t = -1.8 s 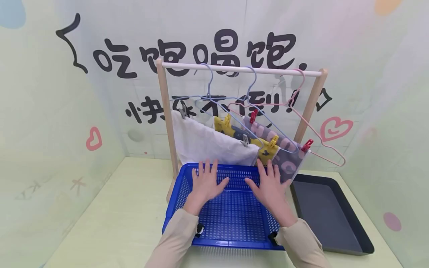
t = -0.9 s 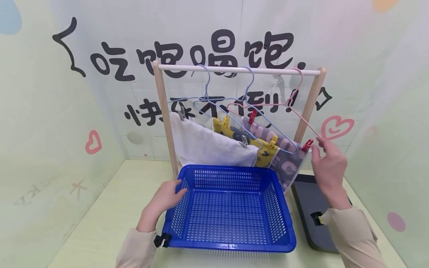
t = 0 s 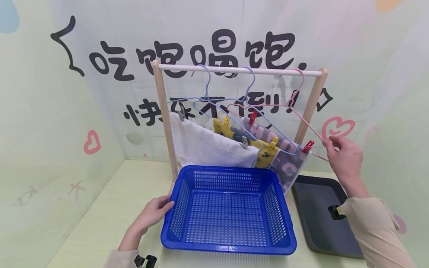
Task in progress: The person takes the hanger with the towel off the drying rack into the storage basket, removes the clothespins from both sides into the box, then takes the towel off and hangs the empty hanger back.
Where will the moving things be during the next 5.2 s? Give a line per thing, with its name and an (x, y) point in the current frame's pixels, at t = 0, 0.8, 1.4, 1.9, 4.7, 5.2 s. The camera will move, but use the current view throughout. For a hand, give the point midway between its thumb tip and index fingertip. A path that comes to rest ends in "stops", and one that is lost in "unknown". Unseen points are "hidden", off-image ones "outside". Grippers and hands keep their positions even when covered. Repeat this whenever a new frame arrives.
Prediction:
pink wire hanger: (290, 106) (290, 107) (293, 103) (312, 96) hidden (298, 112)
gray towel with pink letters: (285, 156) (284, 156) (285, 154) (293, 155) hidden (260, 179)
red clothespin: (308, 147) (308, 147) (313, 144) (331, 141) hidden (325, 160)
red clothespin: (253, 118) (252, 119) (255, 116) (270, 109) hidden (235, 136)
right hand: (320, 138) (317, 145) (323, 141) (345, 138) unknown

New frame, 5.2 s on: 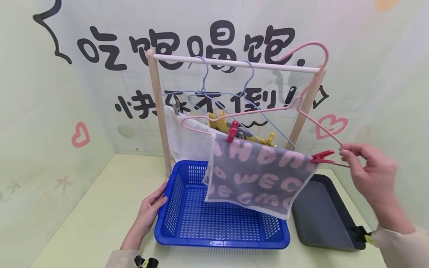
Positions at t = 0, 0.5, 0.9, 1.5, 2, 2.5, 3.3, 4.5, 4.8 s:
pink wire hanger: (297, 109) (256, 123) (248, 130) (236, 140) (231, 139) (224, 144) (222, 145) stops
gray towel with pink letters: (258, 176) (233, 184) (229, 190) (222, 200) (220, 200) (219, 204) (217, 204) stops
red clothespin: (322, 158) (287, 163) (278, 170) (268, 178) (265, 175) (260, 177) (258, 180) (298, 172) (303, 184)
red clothespin: (233, 132) (204, 145) (199, 154) (193, 165) (191, 166) (189, 173) (187, 175) stops
left hand: (162, 190) (162, 190) (161, 189) (151, 165) (156, 160) (154, 168) stops
right hand: (334, 148) (296, 155) (288, 163) (276, 171) (270, 167) (265, 171) (254, 174) (295, 165) (299, 177)

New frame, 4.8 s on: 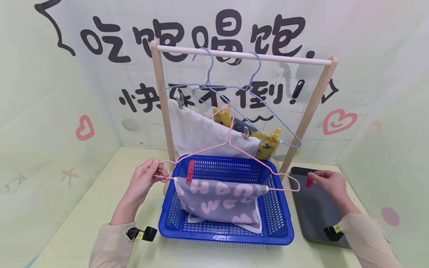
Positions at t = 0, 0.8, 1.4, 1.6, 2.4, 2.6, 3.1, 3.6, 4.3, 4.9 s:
red clothespin: (310, 181) (305, 195) (304, 200) stops
right hand: (305, 174) (299, 192) (297, 195) (297, 195) (299, 174) (296, 168) (278, 161) (235, 163) (196, 167) (186, 168)

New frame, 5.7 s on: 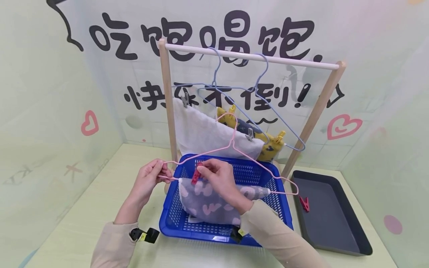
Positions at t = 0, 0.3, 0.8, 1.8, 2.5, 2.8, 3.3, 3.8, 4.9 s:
pink wire hanger: (232, 146) (231, 145) (228, 144) (227, 144) (228, 144) (228, 144) (228, 144) (226, 142) (223, 138)
gray towel with pink letters: (214, 203) (214, 203) (218, 203) (222, 202) stops
red clothespin: (197, 173) (200, 170) (220, 167) (287, 171) (319, 188) (319, 197) (316, 205) stops
right hand: (193, 167) (197, 164) (215, 163) (283, 167) (315, 182) (313, 195) (310, 200) (309, 202) (268, 189)

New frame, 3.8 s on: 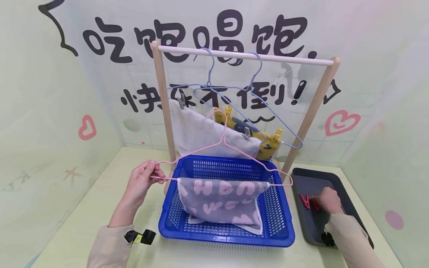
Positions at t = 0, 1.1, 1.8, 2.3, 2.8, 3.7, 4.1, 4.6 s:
pink wire hanger: (223, 142) (220, 138) (216, 133) (209, 128) (210, 132) (208, 134) (201, 128) (204, 131)
gray towel with pink letters: (221, 202) (222, 200) (220, 199) (224, 193) (221, 196) (221, 197) (223, 190) (220, 192)
left hand: (152, 165) (149, 164) (145, 162) (139, 162) (139, 163) (137, 163) stops
right hand: (309, 199) (267, 187) (250, 191) (250, 199) (255, 184) (258, 175) (252, 191) (260, 176)

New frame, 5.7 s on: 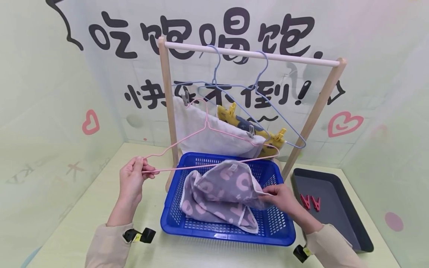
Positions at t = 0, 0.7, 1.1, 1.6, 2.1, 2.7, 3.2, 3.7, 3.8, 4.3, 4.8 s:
pink wire hanger: (206, 127) (208, 130) (209, 139) (215, 157) (235, 171) (291, 178) (359, 178) (358, 152) (358, 146) (358, 107) (320, 102)
gray towel with pink letters: (223, 195) (224, 205) stops
left hand: (139, 159) (139, 161) (137, 167) (140, 178) (160, 182) (159, 171) (168, 173) stops
right hand: (252, 197) (267, 171) (276, 165) (265, 189) (278, 214) (340, 235) (420, 248) unknown

